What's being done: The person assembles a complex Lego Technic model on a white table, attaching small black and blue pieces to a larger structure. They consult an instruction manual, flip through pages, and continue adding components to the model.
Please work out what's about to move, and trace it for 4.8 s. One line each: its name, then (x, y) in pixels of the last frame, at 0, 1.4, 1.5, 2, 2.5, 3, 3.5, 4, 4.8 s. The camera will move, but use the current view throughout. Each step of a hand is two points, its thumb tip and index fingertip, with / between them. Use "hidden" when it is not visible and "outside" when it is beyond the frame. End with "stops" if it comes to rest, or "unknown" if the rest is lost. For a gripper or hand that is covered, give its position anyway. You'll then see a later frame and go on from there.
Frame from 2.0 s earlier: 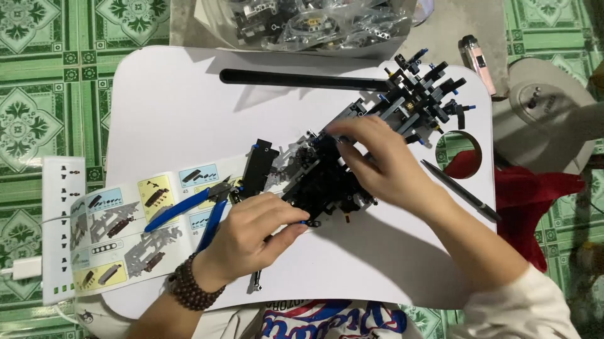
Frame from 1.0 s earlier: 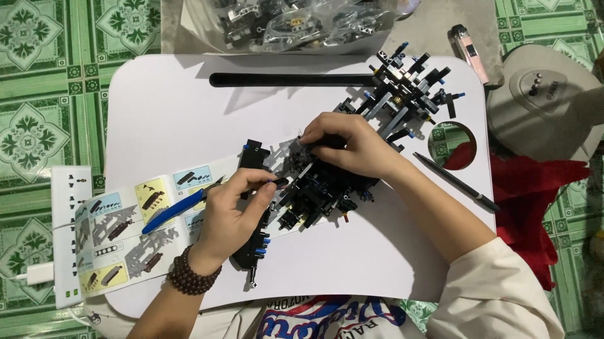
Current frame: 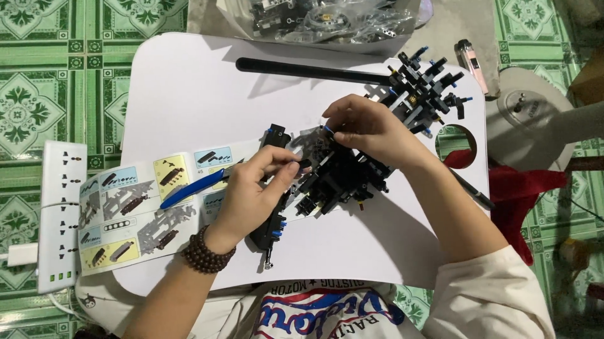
small black Lego connector with blue pin: (303, 164) (308, 150) (308, 152) (308, 152) (316, 155) (281, 144) (252, 125) (255, 127) (269, 137)
left hand: (295, 163)/(301, 161) (302, 157)/(303, 147) (303, 157)/(303, 150) (302, 158)/(306, 149) (307, 161)/(313, 148) (276, 146)/(277, 138) (245, 129)/(245, 123) (247, 132)/(248, 124) (261, 142)/(263, 132)
right hand: (338, 138)/(327, 118) (353, 266)/(340, 260) (351, 267)/(339, 260) (350, 268)/(339, 258) (349, 267)/(339, 258) (349, 265)/(339, 257) (347, 267)/(335, 257) stops

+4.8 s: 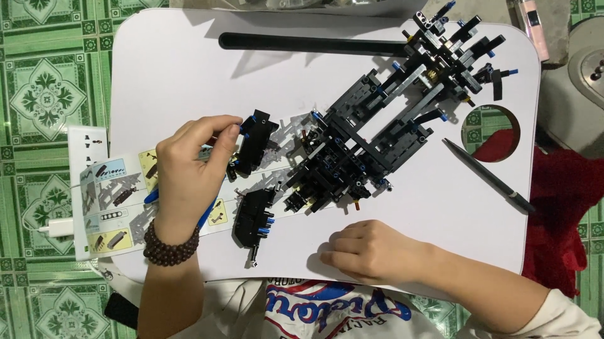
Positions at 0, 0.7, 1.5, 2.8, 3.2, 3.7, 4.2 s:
small black Lego connector with blue pin: (246, 124) (237, 121) (241, 125) (250, 132) (277, 162) (279, 166) (288, 156)
left hand: (236, 130)/(238, 119) (228, 128)/(228, 118) (231, 133)/(234, 123) (243, 139)/(244, 130) (270, 165)/(271, 162) (274, 166)/(271, 163) (279, 161)/(281, 156)
right hand: (336, 267)/(324, 256) (335, 265)/(325, 256) (335, 271)/(323, 256) (336, 270)/(325, 257) (336, 271)/(325, 258) (355, 196)/(351, 183) (358, 201)/(355, 184)

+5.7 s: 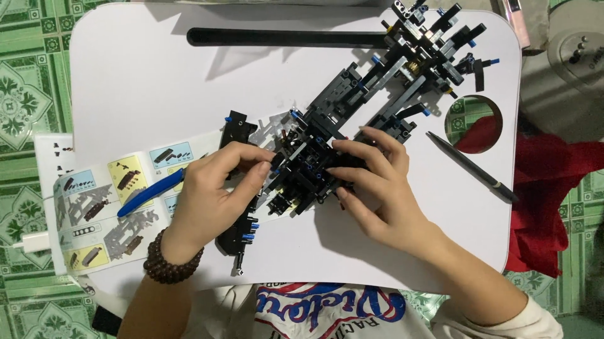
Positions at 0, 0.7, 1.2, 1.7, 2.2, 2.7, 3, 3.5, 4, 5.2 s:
small black Lego connector with blue pin: (277, 159) (287, 163) (304, 147) (322, 147) (325, 140) (312, 138) (306, 142) (307, 136) (302, 127) (392, 200)
left hand: (265, 170)/(269, 155) (274, 169)/(281, 157) (295, 152)/(297, 150) (266, 154)/(270, 131) (263, 160)/(270, 147) (273, 155)/(285, 139) (262, 171)/(271, 159) (232, 231)/(231, 219) (234, 234)/(230, 226) (283, 171)/(295, 150)
right hand: (340, 195)/(329, 179) (335, 179)/(331, 173) (324, 167)/(310, 146) (340, 161)/(331, 151) (341, 153)/(334, 143) (323, 151)/(318, 144) (315, 149)/(314, 141) (322, 145)/(318, 136) (322, 139)/(317, 117) (405, 205)/(413, 205)

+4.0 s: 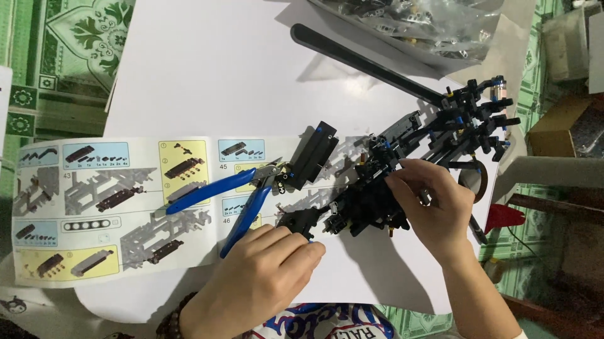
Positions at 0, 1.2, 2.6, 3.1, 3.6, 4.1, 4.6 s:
small black Lego connector with blue pin: (389, 169) (438, 246) (345, 243) (349, 246) stops
rectangular black Lego panel subassembly: (312, 155) (312, 155) (339, 176) (388, 229) (401, 228) (408, 216) (405, 204)
left hand: (313, 260)/(318, 252) (362, 203)/(369, 185) (323, 195)/(332, 161) (388, 262)/(369, 185) (381, 250)/(385, 199) (394, 221)/(402, 188) (357, 189)/(405, 160)
right hand: (394, 181)/(405, 164) (442, 251)/(455, 252) (354, 258)/(351, 250) (386, 275)/(429, 235) (406, 259)/(406, 220) (441, 244)/(422, 209) (422, 242)/(417, 199)

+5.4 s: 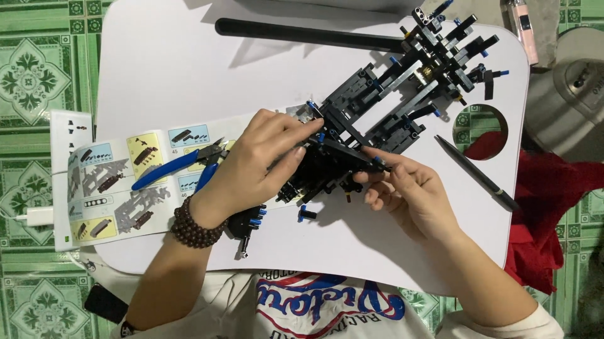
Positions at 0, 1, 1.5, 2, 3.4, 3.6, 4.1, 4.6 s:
small black Lego connector with blue pin: (308, 215) (308, 215) (308, 215) (308, 215) hidden (311, 141) (320, 139) (314, 133)
rectangular black Lego panel subassembly: (345, 154) (341, 150) (346, 145) (346, 145) (349, 141) (349, 144) (362, 150) (366, 149)
left hand: (299, 152)/(320, 126) (300, 153)/(326, 121) (304, 157)/(329, 120) (308, 155)/(330, 113) (297, 176)/(312, 167) (297, 146)/(312, 133) (312, 150)/(318, 127) (304, 145)/(303, 109)
right hand: (397, 167)/(370, 152) (362, 195)/(366, 150) (366, 191)/(377, 142) (368, 187)/(372, 145) (397, 162)/(378, 144) (400, 163)/(376, 146) (421, 155)/(393, 158) (427, 154)/(406, 171)

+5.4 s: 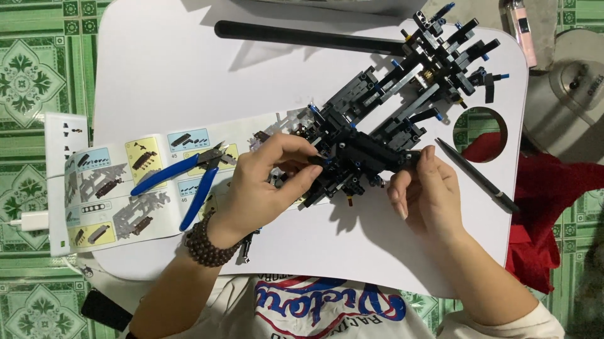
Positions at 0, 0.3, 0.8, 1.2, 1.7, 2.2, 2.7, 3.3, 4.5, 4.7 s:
small black Lego connector with blue pin: (317, 161) (317, 159) (318, 160) (306, 198) (269, 121) (275, 127) hidden hidden hidden hidden
rectangular black Lego panel subassembly: (373, 154) (369, 153) (374, 163) (330, 232) (303, 255) (310, 252) (312, 252) (311, 250) (314, 244) (314, 244)
left hand: (318, 168)/(316, 152) (317, 165)/(314, 151) (314, 165)/(316, 148) (295, 188)/(314, 183) (271, 127)/(270, 106) (271, 132)/(284, 110) (280, 149)/(302, 126) (284, 158)/(300, 139) (307, 145)/(309, 125) (299, 142)/(305, 123)
right hand: (438, 147)/(409, 176) (434, 148)/(408, 175) (438, 170)/(406, 169) (385, 256)/(374, 226) (347, 280)/(348, 251) (348, 280)/(349, 256) (346, 277)/(347, 256) (344, 276)/(347, 255) (345, 269)/(347, 251) (345, 269)/(347, 251)

